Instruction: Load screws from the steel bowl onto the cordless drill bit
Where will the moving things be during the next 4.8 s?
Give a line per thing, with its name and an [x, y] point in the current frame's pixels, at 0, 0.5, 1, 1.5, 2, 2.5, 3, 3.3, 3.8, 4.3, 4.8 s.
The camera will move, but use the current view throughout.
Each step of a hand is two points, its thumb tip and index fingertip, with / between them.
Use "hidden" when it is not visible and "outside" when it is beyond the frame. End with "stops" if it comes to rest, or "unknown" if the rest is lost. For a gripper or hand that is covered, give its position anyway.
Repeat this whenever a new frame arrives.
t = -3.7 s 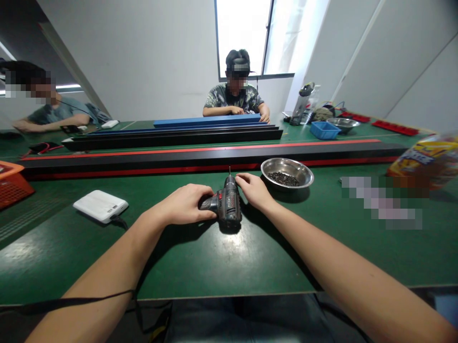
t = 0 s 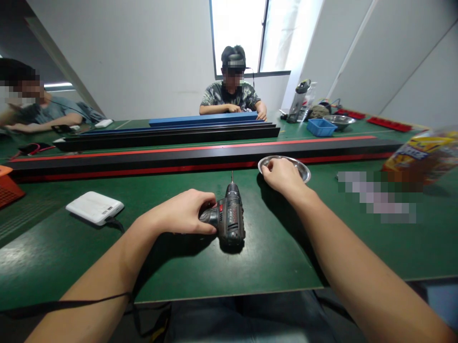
black cordless drill: [230, 219] [230, 219] [230, 218] [230, 219] [230, 219] [230, 225] [228, 232] stops
small dark screw: hidden hidden hidden [260, 158] [234, 174] [235, 177] stops
left hand: [216, 231]/[212, 216] [215, 231]/[213, 216] [215, 232]/[213, 216] [216, 231]/[212, 216] [216, 231]/[212, 217] [213, 242]/[213, 221] [208, 252]/[213, 226] [207, 253]/[213, 226] [208, 253]/[214, 226] stops
right hand: [266, 168]/[266, 172] [267, 166]/[265, 164] [268, 163]/[267, 166] [261, 158]/[262, 163] [237, 178]/[234, 174] [236, 177]/[235, 177] [240, 179]/[237, 177] stops

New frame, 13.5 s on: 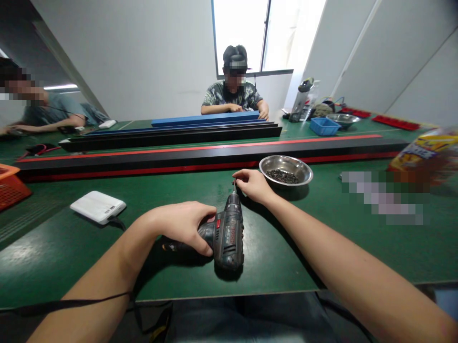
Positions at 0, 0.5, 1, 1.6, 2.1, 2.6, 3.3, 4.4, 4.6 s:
black cordless drill: [228, 235] [228, 235] [227, 234] [228, 235] [228, 234] [228, 235] [228, 235] [228, 205] [227, 206]
left hand: [209, 256]/[213, 230] [209, 256]/[215, 229] [210, 257]/[217, 228] [210, 256]/[215, 228] [209, 256]/[216, 227] [210, 257]/[218, 227] [209, 255]/[217, 227] [215, 217]/[212, 202] [215, 217]/[212, 203]

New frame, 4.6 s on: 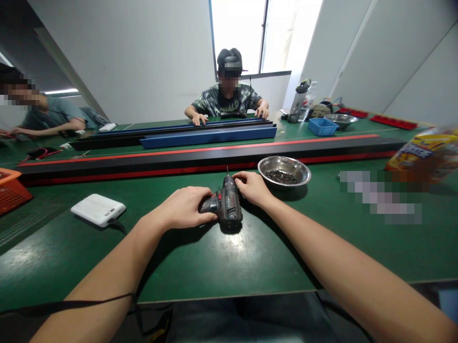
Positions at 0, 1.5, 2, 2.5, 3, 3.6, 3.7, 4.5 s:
black cordless drill: [228, 205] [230, 219] stops
left hand: [216, 216]/[213, 202] [216, 233]/[214, 217] stops
right hand: [236, 180]/[229, 179] [262, 165]/[270, 170] [258, 166]/[266, 178] [264, 167]/[267, 175] [272, 165]/[269, 157] [268, 164]/[267, 164] [268, 165]/[266, 165] [235, 180]/[231, 176]

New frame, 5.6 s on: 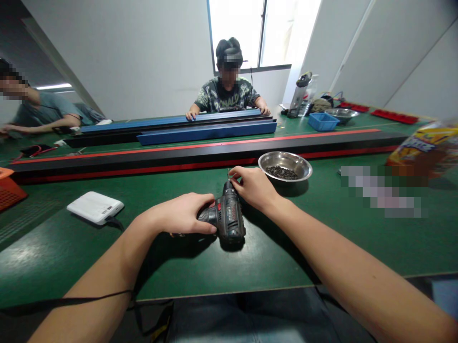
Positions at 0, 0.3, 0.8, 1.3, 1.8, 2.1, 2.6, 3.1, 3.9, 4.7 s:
left hand: [216, 232]/[215, 214] [216, 226]/[215, 214] [214, 223]/[215, 214] [214, 222]/[216, 213] [214, 218]/[216, 213] [214, 217]/[215, 214] [214, 218]/[217, 214] [214, 216]/[216, 214] stops

